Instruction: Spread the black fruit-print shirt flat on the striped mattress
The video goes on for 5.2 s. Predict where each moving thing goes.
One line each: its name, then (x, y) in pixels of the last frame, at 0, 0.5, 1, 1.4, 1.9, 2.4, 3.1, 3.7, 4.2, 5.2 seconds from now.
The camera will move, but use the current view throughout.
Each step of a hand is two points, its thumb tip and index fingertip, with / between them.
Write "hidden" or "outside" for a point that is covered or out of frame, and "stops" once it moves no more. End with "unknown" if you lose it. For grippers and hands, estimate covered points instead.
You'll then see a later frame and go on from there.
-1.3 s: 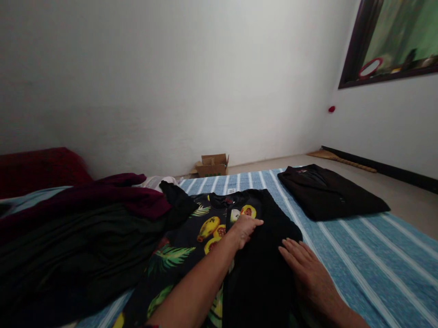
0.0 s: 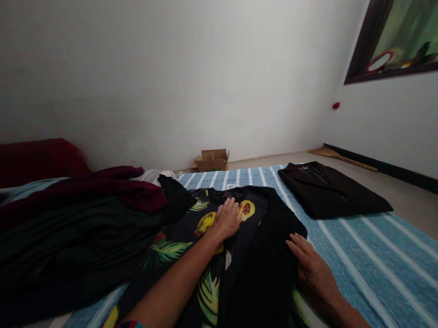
black fruit-print shirt: (223, 272) (223, 274) (224, 275) (224, 275) (224, 275) (223, 272) (223, 262) (222, 260) stops
left hand: (242, 216)/(242, 207) (243, 227)/(234, 213) (244, 227)/(234, 213) (244, 228)/(234, 213) (244, 227)/(234, 213) (243, 228)/(234, 214) (249, 192)/(244, 190) (248, 194)/(244, 183) (249, 190)/(237, 181) (248, 191)/(244, 178)

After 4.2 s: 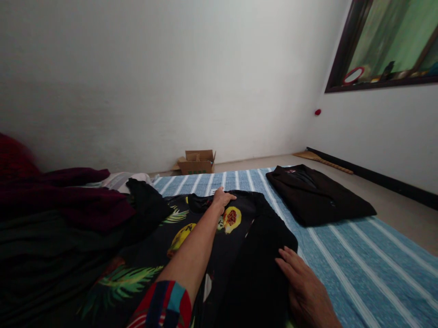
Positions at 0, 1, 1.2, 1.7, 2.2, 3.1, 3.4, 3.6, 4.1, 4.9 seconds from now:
left hand: (236, 198)/(223, 187) (234, 198)/(231, 183) (237, 193)/(233, 186) (235, 195)/(233, 185) (240, 199)/(242, 196) (253, 207)/(242, 197) (254, 206)/(245, 195) (256, 206)/(249, 195) (257, 205)/(255, 195) (256, 205)/(248, 194)

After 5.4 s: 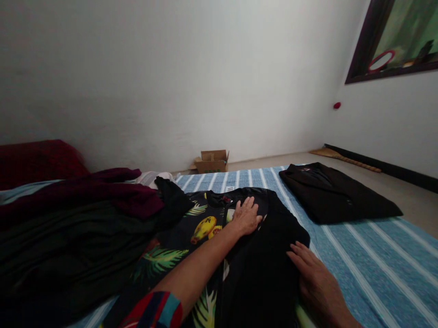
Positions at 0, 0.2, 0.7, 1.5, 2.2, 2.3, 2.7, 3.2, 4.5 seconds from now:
black fruit-print shirt: (222, 273) (219, 279) (221, 294) (219, 320) outside outside outside outside outside
left hand: (262, 217)/(258, 207) (251, 245)/(251, 230) (243, 270)/(243, 248) outside/(241, 283) (225, 320)/(241, 279) (226, 316)/(241, 280) (228, 324)/(241, 280) (248, 321)/(242, 279) unknown
right hand: (308, 273)/(287, 254) (307, 273)/(286, 253) (305, 271)/(287, 252) outside/(265, 304) outside outside outside outside outside

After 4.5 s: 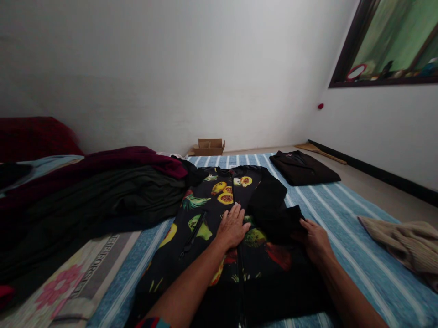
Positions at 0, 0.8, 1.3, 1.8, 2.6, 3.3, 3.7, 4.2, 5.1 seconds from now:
right hand: (297, 220)/(297, 220) (296, 219)/(296, 219) (294, 219)/(292, 219) (261, 258)/(254, 260) (268, 264)/(261, 266) (301, 240)/(299, 236) (300, 244)/(300, 234) stops

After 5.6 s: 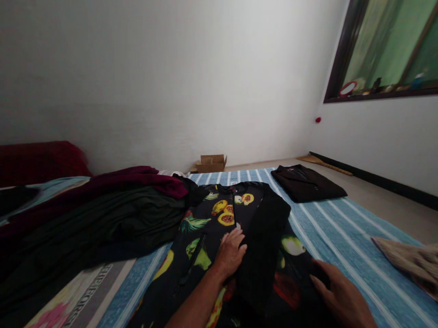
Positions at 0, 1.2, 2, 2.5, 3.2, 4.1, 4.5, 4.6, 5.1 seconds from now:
right hand: (314, 276)/(312, 263) (314, 278)/(312, 265) (314, 278)/(311, 265) (313, 277)/(313, 265) (313, 278)/(312, 265) (306, 280)/(306, 265) (243, 302)/(232, 292) stops

